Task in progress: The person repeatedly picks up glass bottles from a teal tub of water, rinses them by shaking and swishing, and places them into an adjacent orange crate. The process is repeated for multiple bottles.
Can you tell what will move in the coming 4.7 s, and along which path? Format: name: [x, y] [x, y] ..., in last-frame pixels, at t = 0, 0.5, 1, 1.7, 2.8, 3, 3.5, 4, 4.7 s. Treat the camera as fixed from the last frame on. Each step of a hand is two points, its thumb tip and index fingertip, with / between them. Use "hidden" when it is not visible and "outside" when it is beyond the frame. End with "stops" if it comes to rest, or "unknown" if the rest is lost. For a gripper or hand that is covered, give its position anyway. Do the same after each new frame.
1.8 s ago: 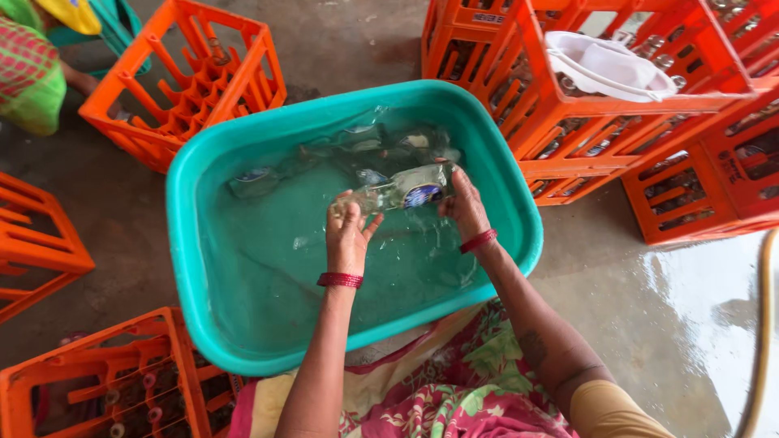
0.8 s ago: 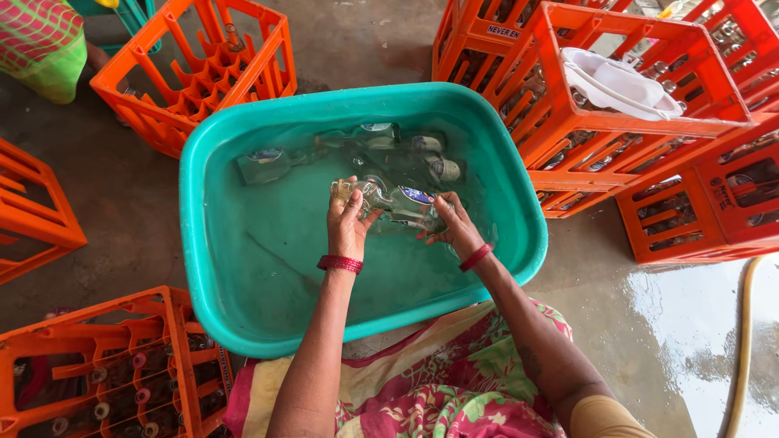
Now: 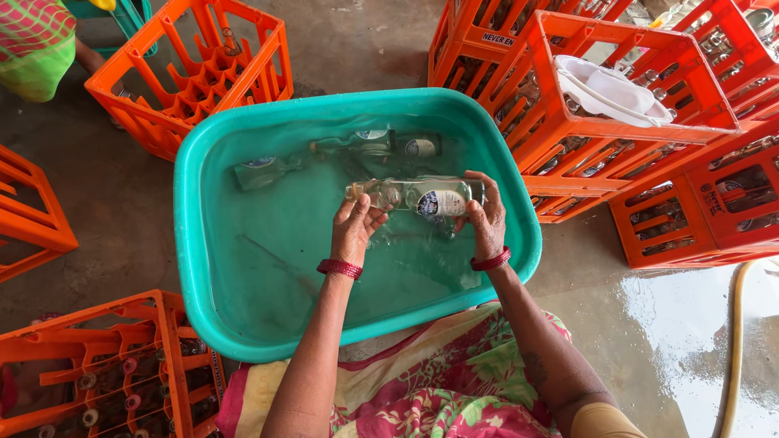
clear glass bottle with blue and white label: [416, 197] [425, 198] [430, 199] [428, 198] [395, 202] [399, 199] [409, 195] [417, 194] [419, 192]
left hand: [363, 198]/[370, 187] [375, 203]/[378, 187] [379, 204]/[386, 191] [379, 203]/[382, 185] [349, 193]/[349, 181] [351, 196]/[352, 176] [361, 198]/[362, 181] [367, 201]/[366, 185] [367, 200]/[367, 186]
right hand: [472, 201]/[470, 174] [482, 204]/[480, 174] [485, 206]/[484, 173] [484, 207]/[483, 173] [434, 224]/[437, 187] [442, 212]/[442, 187] [461, 203]/[456, 182] [473, 205]/[466, 175] [470, 209]/[471, 169]

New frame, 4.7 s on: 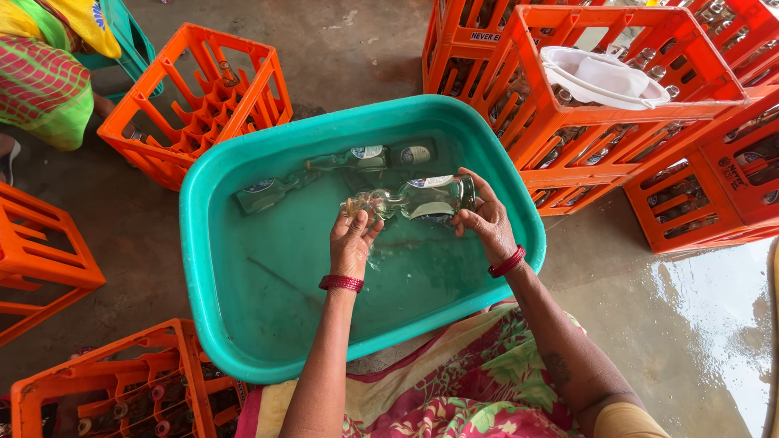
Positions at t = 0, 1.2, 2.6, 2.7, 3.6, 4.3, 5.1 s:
clear glass bottle with blue and white label: [411, 200] [420, 208] [415, 198] [416, 200] [420, 215] [399, 205] [413, 202]
left hand: [361, 213]/[361, 199] [383, 222]/[378, 195] [372, 215]/[351, 191] [374, 215]/[351, 191] [388, 220]/[379, 190] [347, 207]/[347, 200] [332, 210]/[347, 193]
right hand: [461, 213]/[462, 172] [478, 190]/[460, 187] [465, 195]/[464, 169] [467, 194]/[467, 169] [473, 191]/[447, 207] [447, 214]/[447, 190] [463, 200]/[465, 182]

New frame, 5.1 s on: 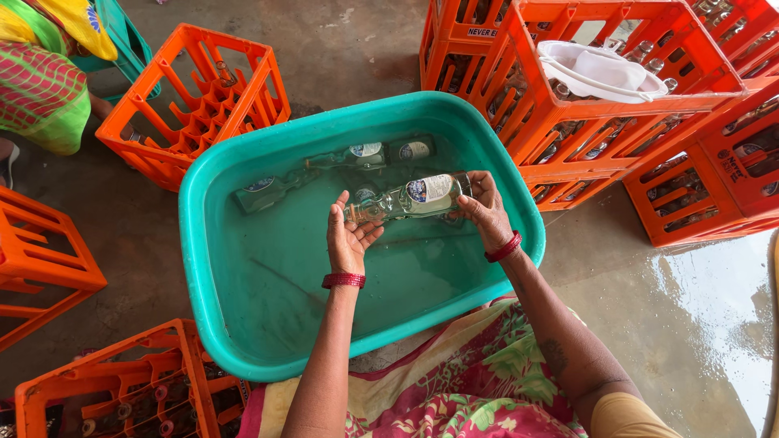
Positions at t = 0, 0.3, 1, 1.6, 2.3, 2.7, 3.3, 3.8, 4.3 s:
clear glass bottle with blue and white label: [411, 200] [412, 199] [416, 200] [423, 197] [425, 194] [427, 197] [424, 206] [382, 238] [393, 247]
left hand: [331, 208]/[345, 191] [340, 209]/[348, 193] [344, 210]/[358, 197] [354, 212]/[364, 198] [358, 211]/[370, 203] [359, 210]/[372, 211] [355, 208]/[372, 215] [334, 220]/[326, 214] [351, 230]/[352, 221]
right hand: [461, 196]/[463, 178] [465, 196]/[465, 178] [465, 195]/[467, 175] [472, 192]/[466, 165] [474, 190]/[469, 164] [478, 191]/[474, 172] [472, 196]/[476, 187] [412, 268]/[406, 230] [431, 276]/[422, 241]

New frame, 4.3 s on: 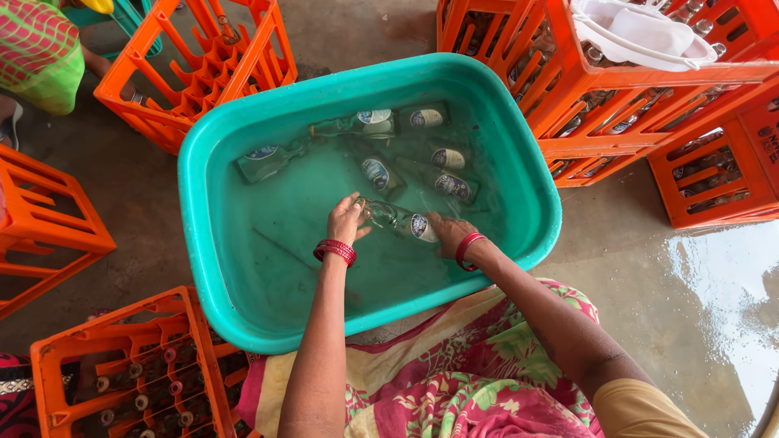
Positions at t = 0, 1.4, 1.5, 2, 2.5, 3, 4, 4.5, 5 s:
clear glass bottle with blue and white label: [400, 223] [405, 226] [405, 224] [406, 225] [399, 223] [373, 181] [425, 169] [436, 169] [437, 172]
left hand: [357, 204]/[359, 194] [362, 213]/[335, 177] [361, 214]/[337, 178] [364, 216]/[343, 181] [363, 211]/[351, 180] [319, 174]/[306, 153] [377, 190]/[354, 161] [387, 191]/[367, 160] [392, 193]/[375, 164]
right hand: [438, 253]/[430, 218] [439, 261]/[436, 226] [440, 261]/[437, 226] [443, 261]/[439, 229] [433, 257]/[430, 223] [422, 198]/[415, 172] [486, 158]/[480, 134] [502, 153]/[492, 134] [507, 150]/[490, 142]

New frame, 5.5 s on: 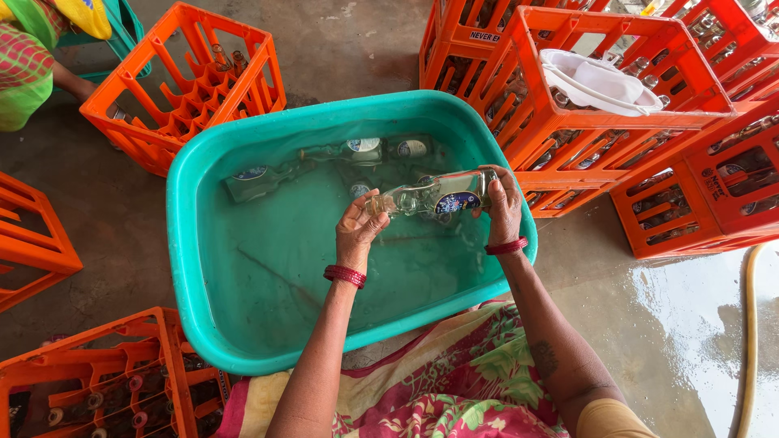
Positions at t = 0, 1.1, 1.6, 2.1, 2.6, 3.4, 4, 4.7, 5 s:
clear glass bottle with blue and white label: [433, 197] [441, 201] [444, 203] [436, 215] [185, 307] hidden hidden hidden hidden
clear glass bottle with blue and white label: [359, 189] [359, 189] [359, 189] [359, 189] [359, 189] [359, 189] [381, 191] [355, 233] [369, 224]
left hand: [385, 214]/[376, 191] [397, 223]/[388, 202] [399, 225]/[390, 203] [372, 209]/[380, 190] [110, 313]/[82, 293] [175, 322]/[159, 325] [143, 315]/[137, 310] [329, 208]/[326, 207] [358, 208]/[356, 199]
right hand: [497, 181]/[482, 170] [504, 188]/[496, 166] [505, 194]/[498, 166] [456, 238]/[474, 191] [332, 302]/[323, 247] [396, 301]/[386, 281] [371, 204]/[386, 174] [366, 257]/[368, 219] [366, 251]/[370, 219]

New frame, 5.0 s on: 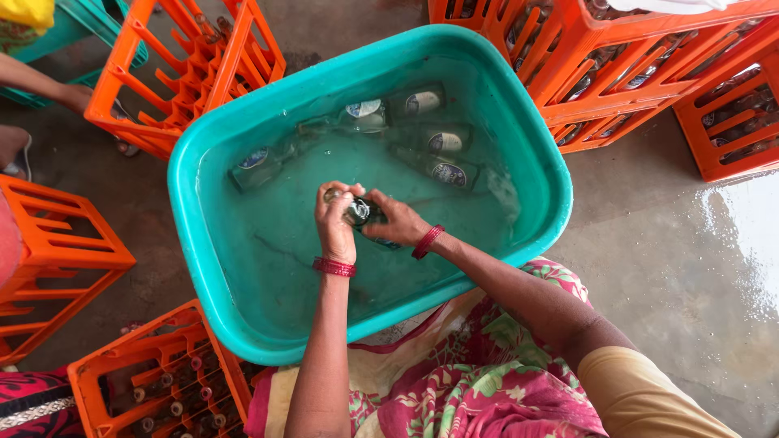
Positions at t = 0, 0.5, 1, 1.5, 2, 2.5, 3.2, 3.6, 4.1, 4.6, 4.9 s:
clear glass bottle with blue and white label: [360, 213] [369, 205] [376, 209] [382, 228] [342, 182] [368, 165] [390, 154] [392, 155] [394, 156] [379, 173] [380, 193]
left hand: [347, 198]/[343, 189] [365, 203]/[355, 191] [371, 210]/[362, 195] [357, 210]/[347, 205] [290, 181]/[286, 156] [321, 174]/[316, 146] [348, 181]/[328, 154] [353, 183]/[326, 156] [355, 183]/[329, 155] [343, 185]/[321, 169] [350, 198]/[328, 182]
right hand: [367, 235]/[367, 201] [377, 223]/[386, 198] [373, 223]/[373, 199] [385, 242]/[381, 208] [399, 181]/[392, 157] [429, 142]/[415, 126] [452, 141]/[454, 97] [459, 141]/[461, 96] [458, 144]/[464, 96] [419, 182]/[420, 134] [420, 208]/[420, 170]

